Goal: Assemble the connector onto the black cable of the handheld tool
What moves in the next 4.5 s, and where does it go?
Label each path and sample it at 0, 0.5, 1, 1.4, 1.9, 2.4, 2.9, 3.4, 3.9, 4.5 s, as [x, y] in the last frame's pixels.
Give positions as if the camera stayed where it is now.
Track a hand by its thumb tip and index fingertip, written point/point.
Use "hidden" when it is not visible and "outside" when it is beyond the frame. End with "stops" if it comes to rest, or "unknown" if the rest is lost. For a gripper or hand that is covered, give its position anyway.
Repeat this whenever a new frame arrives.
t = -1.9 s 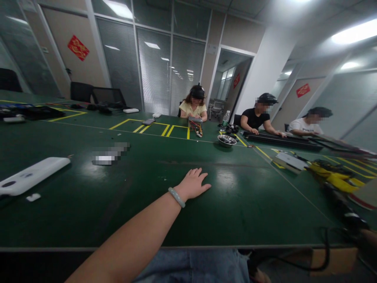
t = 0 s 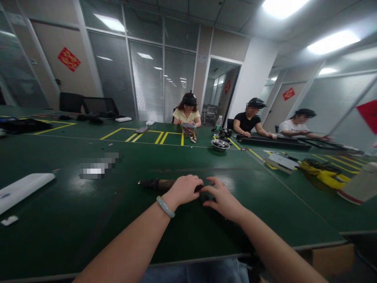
black corded electric screwdriver: [168, 185] [167, 185] [162, 184] [162, 185] [161, 189] [161, 188] [164, 189] [165, 188] [165, 189] [165, 192]
small metal connector: hidden [200, 206] [201, 185] [201, 184] [203, 191] [202, 190] [205, 187] [205, 187] [202, 194] hidden
left hand: [201, 193]/[203, 188] [200, 191]/[199, 188] [196, 187]/[195, 182] [194, 188]/[196, 183] [194, 194]/[198, 190] [193, 194]/[190, 186] [196, 196]/[196, 183] [196, 193]/[199, 185] [197, 193]/[199, 186] [198, 197]/[198, 191]
right hand: [207, 202]/[203, 192] [208, 208]/[208, 211] [201, 188]/[196, 187] [204, 187]/[203, 189] [206, 193]/[205, 195] [204, 193]/[204, 194] [205, 190]/[206, 191] [206, 190]/[208, 190] [205, 202]/[201, 203] [207, 208]/[202, 206]

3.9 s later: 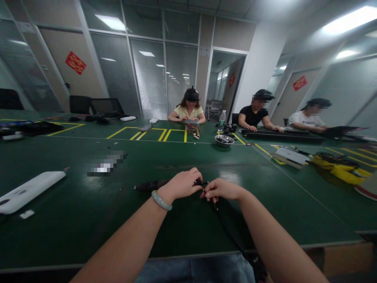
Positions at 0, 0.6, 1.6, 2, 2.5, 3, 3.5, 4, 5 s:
small metal connector: [204, 190] hidden hidden hidden [207, 180] [205, 182] [208, 178] [208, 181] [208, 183]
right hand: [206, 198]/[203, 199] [209, 204]/[204, 202] [204, 180]/[201, 179] [205, 188]/[205, 187] [209, 180]/[208, 183] [206, 187]/[208, 185] [211, 179]/[211, 180] [210, 185]/[209, 184] [210, 188]/[209, 187]

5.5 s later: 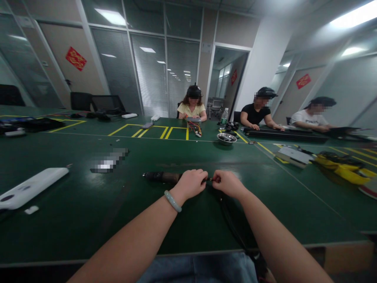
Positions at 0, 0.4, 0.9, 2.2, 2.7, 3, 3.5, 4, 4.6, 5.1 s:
left hand: [205, 183]/[206, 181] [206, 182]/[205, 182] [207, 181]/[206, 181] [201, 191]/[200, 185] [203, 189]/[202, 184] [206, 186]/[207, 184] [207, 187]/[205, 186] [207, 186]/[205, 186] [206, 188]/[206, 187] [205, 189]/[207, 184]

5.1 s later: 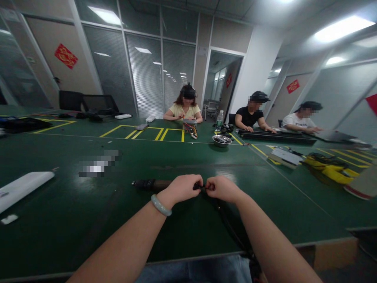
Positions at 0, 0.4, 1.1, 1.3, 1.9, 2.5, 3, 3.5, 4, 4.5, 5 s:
left hand: [200, 191]/[202, 187] [201, 192]/[200, 188] [201, 190]/[200, 188] [201, 190]/[201, 189] [200, 189]/[200, 185] [199, 193]/[200, 187] [198, 188]/[200, 186] [201, 186]/[203, 184] stops

